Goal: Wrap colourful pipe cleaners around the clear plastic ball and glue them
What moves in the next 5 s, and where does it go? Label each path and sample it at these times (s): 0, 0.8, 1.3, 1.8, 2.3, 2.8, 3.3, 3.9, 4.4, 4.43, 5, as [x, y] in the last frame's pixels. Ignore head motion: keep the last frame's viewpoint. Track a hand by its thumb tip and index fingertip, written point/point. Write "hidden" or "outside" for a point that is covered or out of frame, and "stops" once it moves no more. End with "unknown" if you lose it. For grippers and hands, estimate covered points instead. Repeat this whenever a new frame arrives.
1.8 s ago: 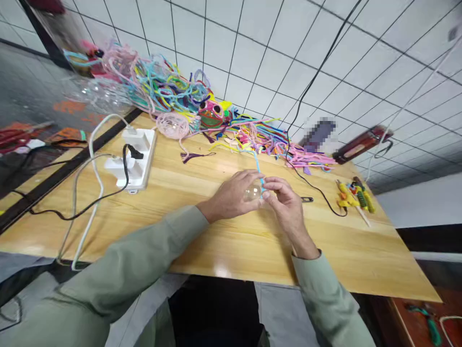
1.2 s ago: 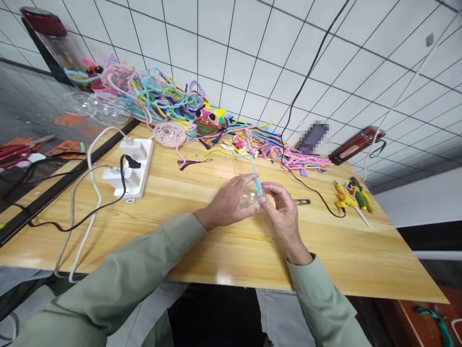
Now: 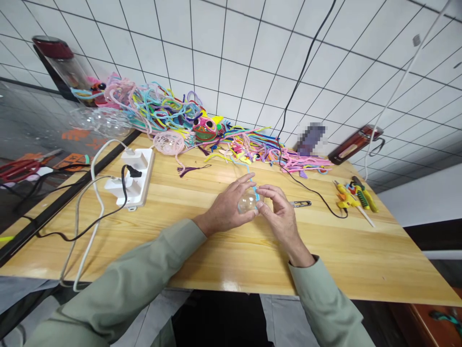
clear plastic ball: [249, 200] [249, 199] [249, 199] [250, 196] [253, 198] [254, 200] [254, 200] [243, 181] stops
light blue pipe cleaner: [256, 191] [254, 189] [255, 190] [256, 189] [258, 192] [259, 193] [259, 195] [227, 191] [231, 191] [231, 191] [238, 197]
left hand: [256, 210]/[257, 186] [256, 212]/[254, 187] [256, 211]/[256, 186] [258, 207]/[254, 180] [263, 214]/[257, 182] [265, 214]/[258, 183] [264, 219]/[259, 185] [232, 162]/[244, 166] [229, 161]/[244, 165] [229, 161]/[244, 164] [235, 164]/[243, 169]
right hand: [256, 201]/[254, 193] [256, 202]/[254, 193] [257, 202]/[255, 193] [267, 195]/[263, 180] [271, 191]/[259, 182] [268, 194]/[258, 184] [267, 199]/[260, 182] [257, 183]/[254, 174] [254, 187]/[253, 189] [253, 187]/[253, 189] [253, 194]/[252, 197]

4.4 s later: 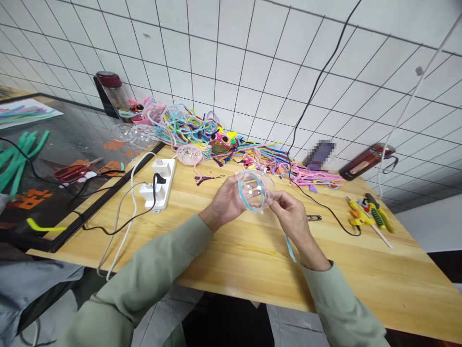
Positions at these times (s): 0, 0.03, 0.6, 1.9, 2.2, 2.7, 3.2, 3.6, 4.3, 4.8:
clear plastic ball: [256, 191] [256, 191] [258, 193] [255, 192] [255, 191] [253, 192] [242, 187] stops
light blue pipe cleaner: [244, 200] [244, 201] [250, 206] [255, 200] [257, 200] [255, 198] [246, 193] stops
left hand: [245, 174]/[257, 177] [245, 174]/[257, 177] [250, 177]/[256, 182] [249, 177]/[254, 180] [247, 175]/[253, 178] [241, 170]/[255, 182] [234, 172]/[250, 182] [234, 172]/[248, 181] stops
right hand: [265, 198]/[264, 200] [265, 198]/[264, 200] [264, 204]/[263, 208] [262, 217]/[258, 218] [266, 207]/[269, 209] [256, 202]/[262, 205] [244, 190]/[252, 193] [245, 193]/[253, 194] [246, 202]/[254, 196] [249, 203]/[256, 195]

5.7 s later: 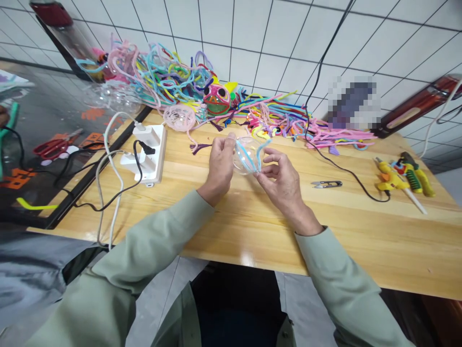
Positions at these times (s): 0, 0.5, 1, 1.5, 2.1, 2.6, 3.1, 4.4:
clear plastic ball: [247, 156] [257, 158] [261, 161] [260, 162] [258, 161] [257, 160] [257, 162] [255, 164]
light blue pipe cleaner: [250, 160] [269, 163] [271, 162] [268, 164] [264, 162] [267, 160] [264, 161] [261, 161]
left hand: [234, 130]/[230, 143] [262, 155]/[251, 138] [264, 179]/[261, 142] [259, 178]/[260, 145] [263, 178]/[257, 146] [263, 177]/[257, 144] [264, 178]/[258, 144] [259, 180]/[256, 145]
right hand: [251, 173]/[263, 163] [261, 171]/[273, 163] [269, 169]/[278, 162] [272, 166]/[272, 160] [271, 170]/[270, 163] [270, 172]/[275, 173] [268, 166]/[275, 162] [263, 157]/[265, 158]

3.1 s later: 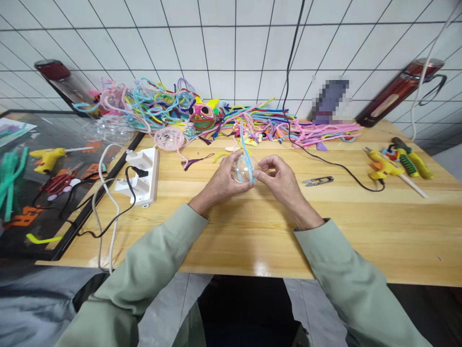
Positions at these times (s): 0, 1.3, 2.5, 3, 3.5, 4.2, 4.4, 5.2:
clear plastic ball: [243, 170] [242, 172] [243, 179] [240, 171] [241, 168] [239, 167] [239, 167] [249, 182]
light blue pipe cleaner: [250, 168] [247, 168] [249, 176] [239, 169] [242, 165] [241, 164] [241, 163] [257, 178]
left hand: [253, 184]/[244, 152] [249, 187]/[242, 154] [252, 198]/[257, 169] [247, 163]/[243, 161] [247, 157]/[242, 160] [247, 159]/[240, 156] [247, 160]/[239, 155] [259, 201]/[263, 173]
right hand: [253, 172]/[260, 167] [246, 165]/[249, 165] [245, 175]/[257, 175] [248, 177]/[248, 162] [246, 179]/[249, 165] [248, 176]/[249, 171] [247, 174]/[250, 170] [257, 182]/[249, 174]

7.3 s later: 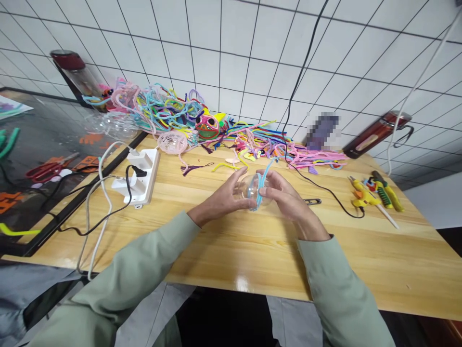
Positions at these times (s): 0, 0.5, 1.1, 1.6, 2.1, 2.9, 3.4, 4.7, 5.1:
clear plastic ball: [256, 191] [249, 188] [251, 191] [253, 192] [249, 203] [250, 208] [252, 206] [254, 198] [251, 198]
light blue pipe cleaner: [260, 189] [255, 188] [256, 190] [256, 189] [257, 201] [258, 208] [260, 206] [259, 199] [258, 199]
left hand: [260, 205]/[250, 167] [260, 207]/[253, 175] [260, 208]/[252, 175] [260, 207]/[254, 179] [259, 216]/[259, 191] [257, 227]/[259, 200] [258, 225]/[261, 197] [262, 220]/[260, 184] [261, 210]/[259, 184]
right hand: [256, 190]/[255, 174] [252, 190]/[255, 174] [255, 184]/[257, 180] [260, 184]/[264, 160] [268, 203]/[253, 198] [267, 206]/[263, 211] [274, 191]/[274, 174] [258, 186]/[264, 192] [256, 189]/[263, 194]

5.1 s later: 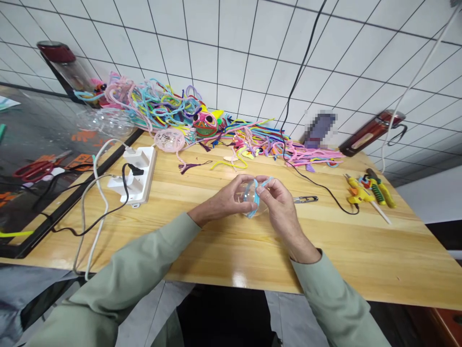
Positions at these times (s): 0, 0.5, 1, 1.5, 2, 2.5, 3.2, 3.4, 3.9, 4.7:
clear plastic ball: [250, 197] [250, 197] [251, 198] [252, 194] [251, 193] [251, 195] [252, 197] [251, 197] [249, 196] [240, 186]
light blue pipe cleaner: [256, 198] [256, 198] [257, 201] [256, 191] [254, 187] [255, 191] [254, 192] [254, 192] [252, 190] [242, 183]
left hand: [260, 208]/[257, 182] [260, 213]/[256, 182] [254, 215]/[256, 178] [260, 224]/[256, 170] [261, 213]/[256, 175] [257, 213]/[260, 179] [256, 212]/[258, 179] [257, 212]/[258, 180] [255, 207]/[253, 180] [252, 197]/[240, 170]
right hand: [255, 187]/[261, 192] [255, 187]/[259, 190] [254, 187]/[260, 182] [254, 192]/[262, 177] [253, 196]/[261, 176] [253, 202]/[259, 178] [252, 204]/[257, 176] [254, 205]/[257, 176] [253, 204]/[256, 177] [267, 209]/[268, 185]

